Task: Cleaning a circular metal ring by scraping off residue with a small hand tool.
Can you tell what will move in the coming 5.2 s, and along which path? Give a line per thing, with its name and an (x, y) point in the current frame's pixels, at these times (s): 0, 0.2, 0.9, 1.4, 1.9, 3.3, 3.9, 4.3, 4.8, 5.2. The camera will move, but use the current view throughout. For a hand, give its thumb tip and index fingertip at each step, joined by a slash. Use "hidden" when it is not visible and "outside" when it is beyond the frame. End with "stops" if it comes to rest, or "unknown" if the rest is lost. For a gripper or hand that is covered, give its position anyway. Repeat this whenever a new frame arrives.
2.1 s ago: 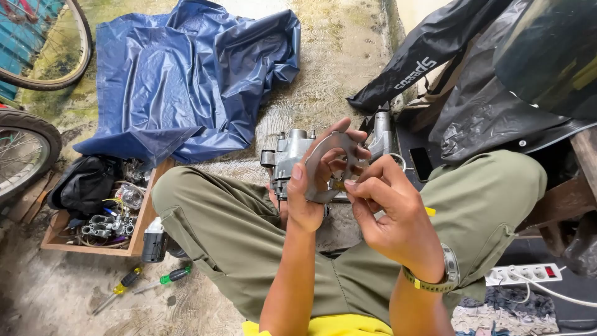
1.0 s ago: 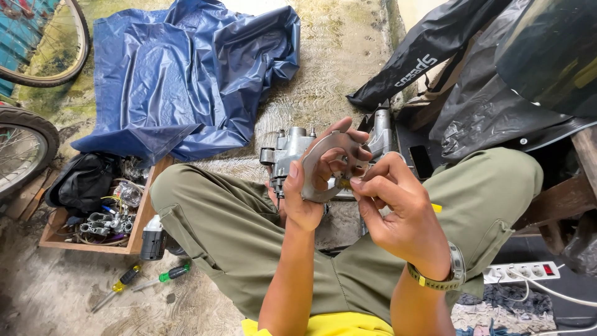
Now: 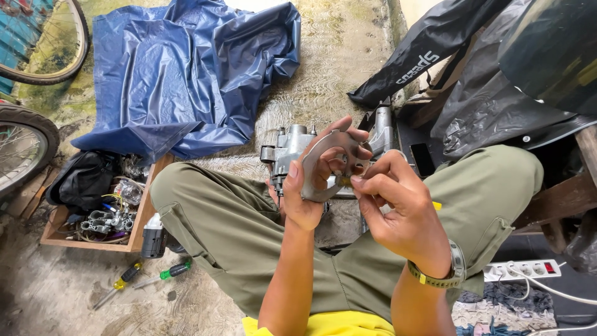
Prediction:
flat metal ring plate: (331, 165) (331, 165) (331, 165) (329, 165) (327, 167) (337, 172) (339, 179) (334, 178) (340, 179) (342, 179)
small yellow-handled brush: (387, 192) (388, 191) (389, 189) (388, 191) (385, 181) (396, 188) (395, 193) (394, 195) (394, 192) (398, 191)
left hand: (293, 163)/(350, 117) (294, 166)/(350, 119) (298, 163)/(352, 119) (293, 161)/(350, 119) (288, 173)/(345, 123) (300, 170)/(350, 125) (301, 179)/(351, 132) (299, 179)/(348, 131) (305, 180)/(355, 136) (308, 178)/(357, 136)
right hand: (356, 185)/(358, 194) (357, 183)/(357, 192) (360, 179)/(358, 188) (360, 181)/(356, 188) (367, 171)/(365, 178) (375, 171)/(377, 186) (380, 176)/(377, 185) (379, 180)/(378, 190) (381, 177)/(380, 185) (381, 173)/(379, 180)

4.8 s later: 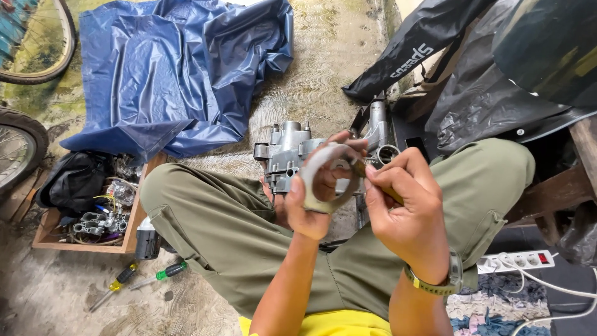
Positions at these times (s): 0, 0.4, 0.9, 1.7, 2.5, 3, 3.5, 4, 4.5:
flat metal ring plate: (331, 177) (333, 177) (328, 175) (332, 177) (339, 179) (341, 180) (349, 181) (353, 184) (354, 185)
small yellow-handled brush: (386, 189) (390, 188) (389, 185) (389, 187) (388, 188) (396, 186) (401, 186) (401, 183) (400, 181)
left hand: (296, 179)/(346, 133) (298, 176)/(348, 133) (295, 175)/(340, 129) (294, 179)/(342, 134) (305, 173)/(355, 137) (307, 175)/(359, 140) (316, 175)/(367, 136) (330, 183)/(373, 144) (322, 179)/(369, 139)
right hand: (373, 174)/(371, 183) (373, 170)/(370, 177) (373, 170)/(371, 176) (373, 170)/(371, 176) (374, 171)/(371, 180) (383, 171)/(379, 175) (384, 170)/(381, 175) (388, 165)/(384, 171) (387, 164)/(384, 168)

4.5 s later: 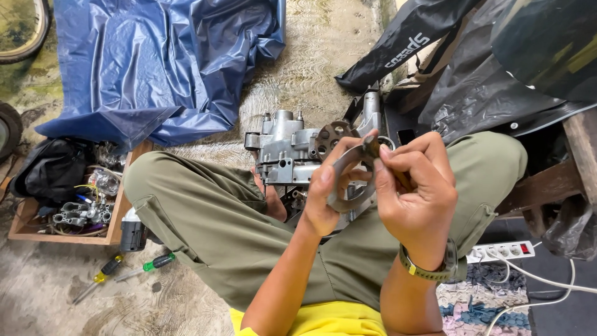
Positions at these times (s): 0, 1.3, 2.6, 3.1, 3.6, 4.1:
small yellow-handled brush: (399, 174) (402, 172) (404, 167) (401, 171) (408, 166) (417, 166)
left hand: (319, 171)/(367, 130) (324, 165)/(378, 149) (334, 164)/(379, 152) (335, 160)/(383, 151) (330, 157)/(377, 149) (333, 160)/(384, 154)
right hand: (386, 156)/(383, 160) (383, 158)/(382, 166) (373, 159)/(372, 168) (368, 164)/(365, 174) (378, 158)/(375, 169) (384, 156)/(383, 168)

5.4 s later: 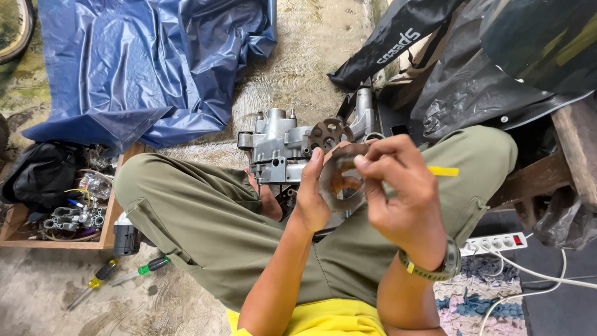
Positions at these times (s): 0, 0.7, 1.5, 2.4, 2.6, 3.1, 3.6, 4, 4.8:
small yellow-handled brush: (397, 167) (392, 174) (392, 175) (384, 180) (397, 174) (386, 178) (384, 182) (397, 171) (397, 172)
left hand: (317, 152)/(364, 148) (318, 153)/(369, 150) (311, 147)/(364, 134) (316, 155)/(366, 147) (314, 161)/(366, 147) (313, 157)/(361, 146) (323, 152)/(368, 145) (315, 154)/(368, 146) (324, 163)/(369, 156)
right hand: (360, 160)/(358, 171) (355, 165)/(354, 178) (359, 160)/(358, 173) (353, 162)/(352, 179) (370, 149)/(367, 164) (355, 157)/(354, 173) (351, 163)/(350, 176) (368, 152)/(366, 166) (368, 155)/(367, 167)

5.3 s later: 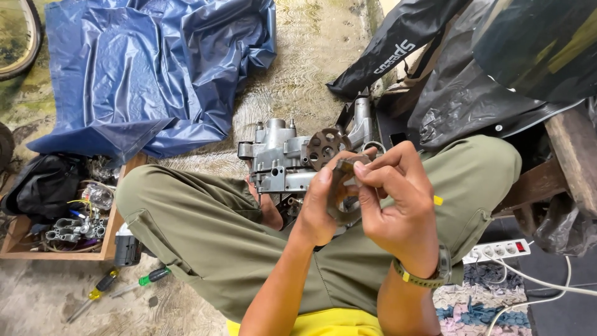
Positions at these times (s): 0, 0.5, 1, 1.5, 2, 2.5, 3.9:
flat metal ring plate: (349, 190) (347, 190) (331, 180) (333, 182) (331, 182) (337, 186) (333, 151)
small yellow-handled brush: (390, 183) (390, 183) (459, 171) (456, 170) (443, 170) (441, 171) (375, 142)
left hand: (328, 173)/(371, 166) (319, 172)/(366, 166) (299, 162)/(357, 143) (308, 169)/(358, 141) (306, 168)/(355, 139) (314, 171)/(365, 144) (311, 129)/(361, 110)
right hand: (359, 169)/(358, 180) (361, 166)/(357, 177) (465, 151)/(478, 167) (461, 153)/(476, 164) (444, 155)/(463, 163) (437, 160)/(452, 164) (362, 136)/(364, 133)

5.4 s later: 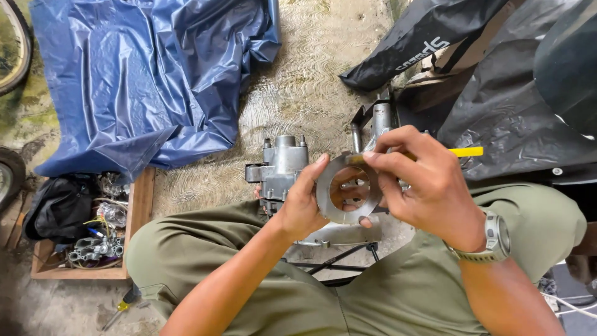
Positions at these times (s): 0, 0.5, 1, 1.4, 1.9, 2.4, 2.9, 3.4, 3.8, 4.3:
flat metal ring plate: (349, 188) (341, 185) (339, 186) (338, 187) (340, 191) (335, 189) stops
small yellow-handled brush: (415, 155) (406, 152) (407, 148) (394, 154) (390, 153) (374, 157) (363, 164) (370, 163) (360, 169) (366, 168)
left hand: (324, 156)/(366, 165) (319, 155)/(361, 158) (314, 152)/(363, 161) (316, 157)/(357, 169) (322, 162)/(362, 168) (324, 159)/(360, 171) (324, 163)/(358, 182) (325, 162)/(357, 176) stops
right hand: (380, 161)/(371, 161) (373, 160)/(362, 158) (374, 155)/(362, 153) (358, 164)/(350, 161) (357, 161)/(350, 159) (341, 170)/(340, 171) (335, 171)/(336, 174) (342, 171)/(343, 171) (332, 172)/(335, 177) (339, 172)/(340, 175)

